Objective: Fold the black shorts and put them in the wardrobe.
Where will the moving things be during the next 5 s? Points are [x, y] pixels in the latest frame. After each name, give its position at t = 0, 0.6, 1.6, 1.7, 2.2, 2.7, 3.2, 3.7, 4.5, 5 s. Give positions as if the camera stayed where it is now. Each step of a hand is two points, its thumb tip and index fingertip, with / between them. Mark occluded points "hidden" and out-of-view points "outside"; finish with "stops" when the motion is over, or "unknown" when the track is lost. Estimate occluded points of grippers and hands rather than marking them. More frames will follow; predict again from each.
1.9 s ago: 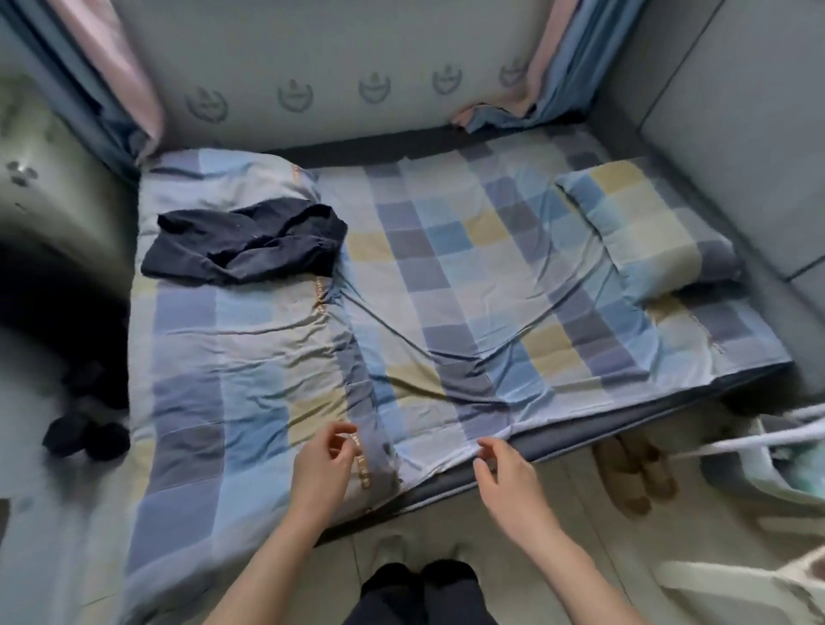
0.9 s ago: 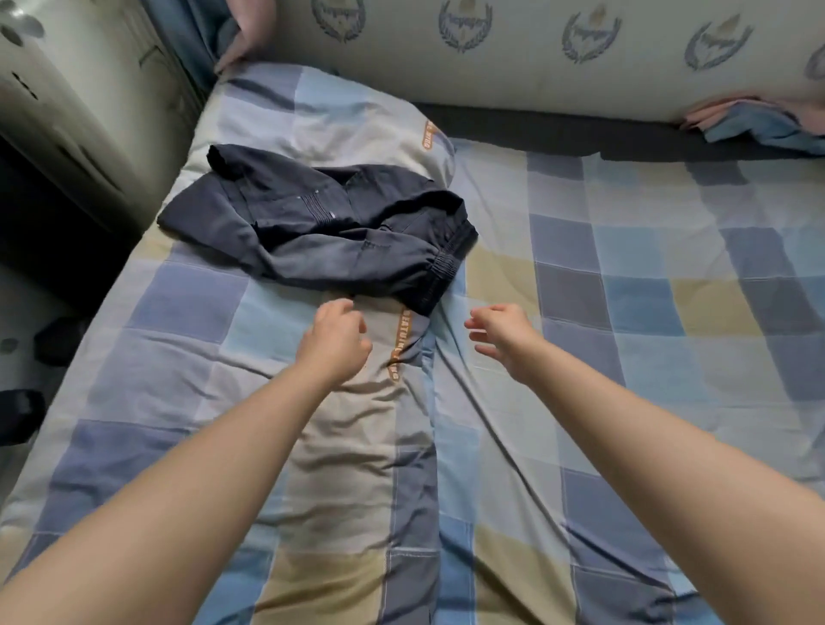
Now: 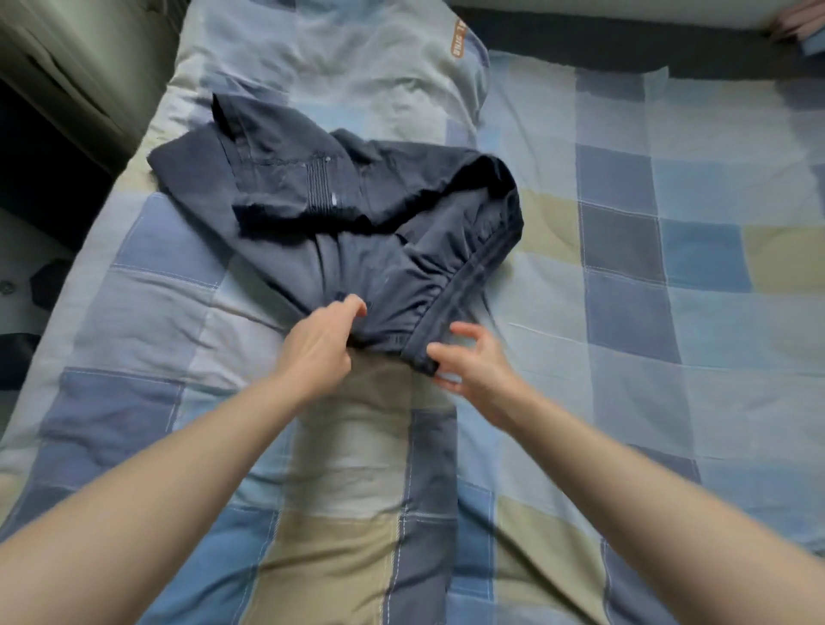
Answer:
black cargo shorts: [355, 232] outside hidden hidden hidden hidden hidden hidden hidden hidden
left hand: [329, 345]/[359, 311] outside unknown
right hand: [427, 352]/[449, 329] outside unknown

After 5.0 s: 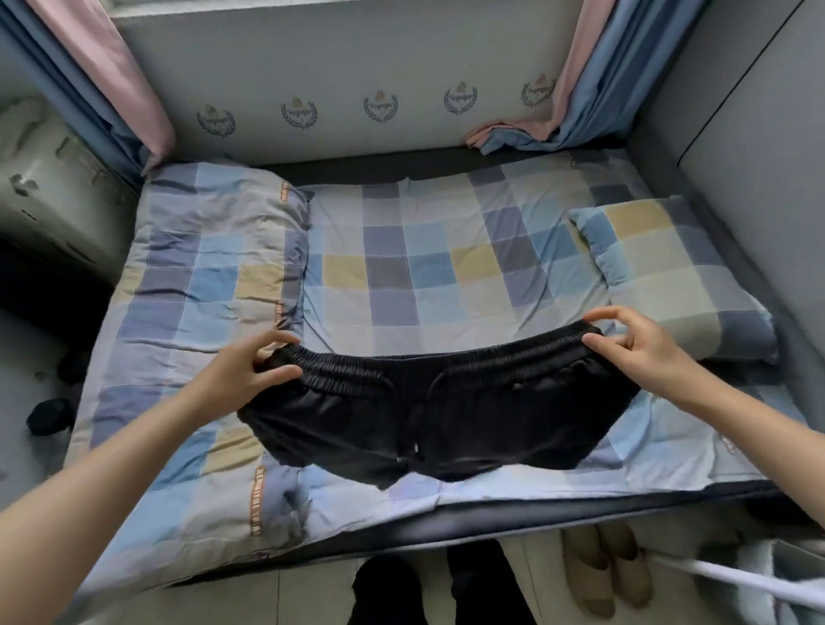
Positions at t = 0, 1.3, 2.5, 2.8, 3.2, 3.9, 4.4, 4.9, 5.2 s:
black cargo shorts: [425, 412] [426, 368] [423, 371] [422, 373] [418, 374] [418, 378] [418, 383] [390, 389] [382, 382]
left hand: [297, 373]/[301, 345] [356, 317]/[335, 306] [334, 457]/[336, 441] [431, 444]/[429, 443] [448, 457]/[443, 462] [510, 411]/[508, 409] [497, 425]/[492, 427] [372, 435]/[370, 437] [316, 430]/[314, 432]
right hand: [584, 337]/[580, 321] [489, 287]/[497, 277] [455, 466]/[449, 467] [528, 427]/[543, 429] [545, 422]/[546, 425] [527, 427]/[518, 426] [490, 332]/[491, 334] [413, 299]/[415, 304] [367, 300]/[368, 302]

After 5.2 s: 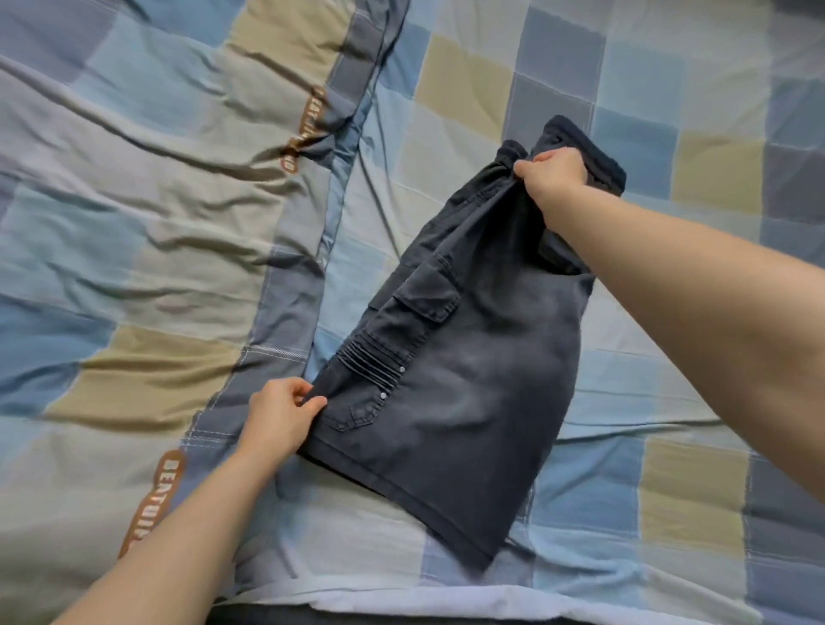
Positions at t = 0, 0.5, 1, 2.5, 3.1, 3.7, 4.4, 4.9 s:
black cargo shorts: [470, 341] [472, 337] [469, 329] [499, 359] [489, 363] [493, 366] [492, 360] [500, 363]
left hand: [322, 397]/[317, 401] [313, 405]/[301, 394] [340, 420]/[343, 407] [588, 515]/[579, 441] [613, 558]/[629, 508] [585, 465]/[582, 471] [513, 609]/[499, 610] [427, 420]/[461, 418]
right hand: [518, 161]/[517, 167] [543, 304]/[558, 291] [511, 441]/[498, 430] [653, 433]/[667, 432] [657, 429]/[663, 433] [587, 431]/[592, 431] [603, 469]/[558, 451] [583, 448]/[536, 438]

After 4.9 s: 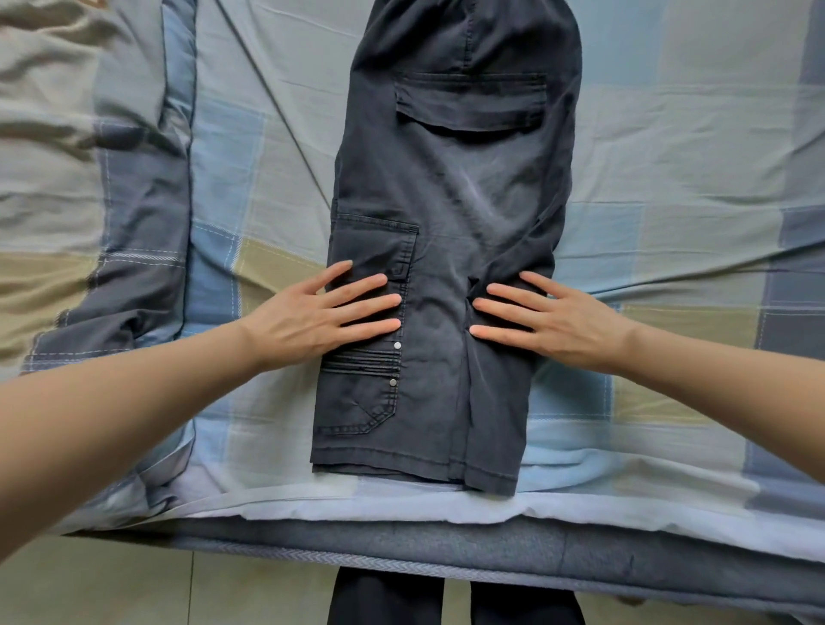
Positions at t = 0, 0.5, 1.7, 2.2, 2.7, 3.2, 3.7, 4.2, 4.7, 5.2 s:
black cargo shorts: [449, 245] [448, 286] [459, 278] [458, 280] [457, 280] [494, 351] [489, 318] [495, 353] [483, 362] outside
left hand: [339, 316]/[386, 310] [365, 353]/[382, 327] [355, 442]/[349, 444] [349, 355]/[425, 363] [340, 345]/[398, 350] [367, 368]/[388, 391] [391, 388]/[392, 384] [431, 446]/[408, 418] [424, 371]/[383, 359] outside
right hand: [538, 326]/[480, 321] [546, 349]/[518, 360] [564, 395]/[556, 413] [560, 362]/[497, 366] [581, 339]/[515, 337] [605, 358]/[585, 353] [611, 300]/[601, 290] [625, 327]/[619, 319] [559, 326]/[601, 271] outside

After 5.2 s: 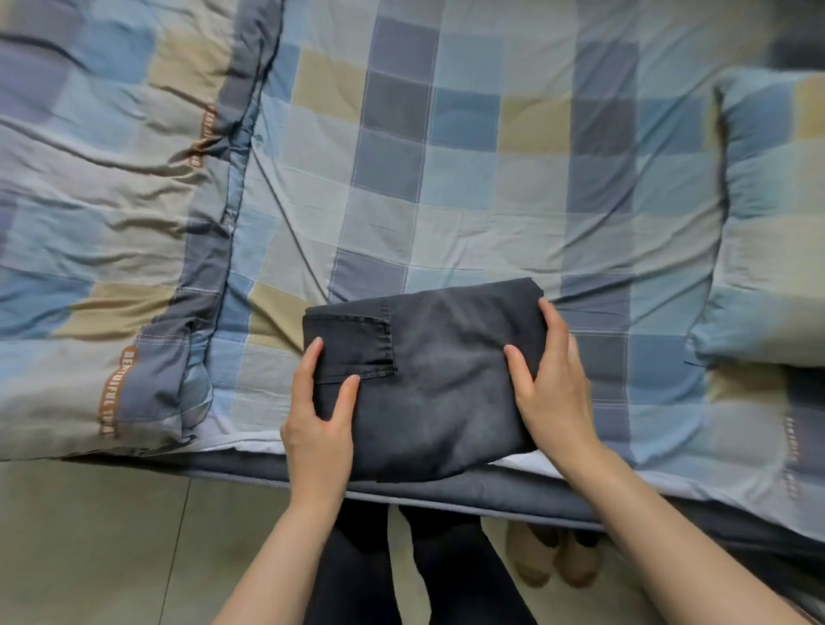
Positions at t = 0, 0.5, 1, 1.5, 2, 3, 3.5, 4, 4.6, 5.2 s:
black cargo shorts: [423, 380] [451, 547] hidden hidden hidden hidden hidden hidden hidden hidden
left hand: [355, 379]/[320, 340] [286, 407]/[270, 321] unknown
right hand: [510, 346]/[546, 298] [689, 545]/outside unknown

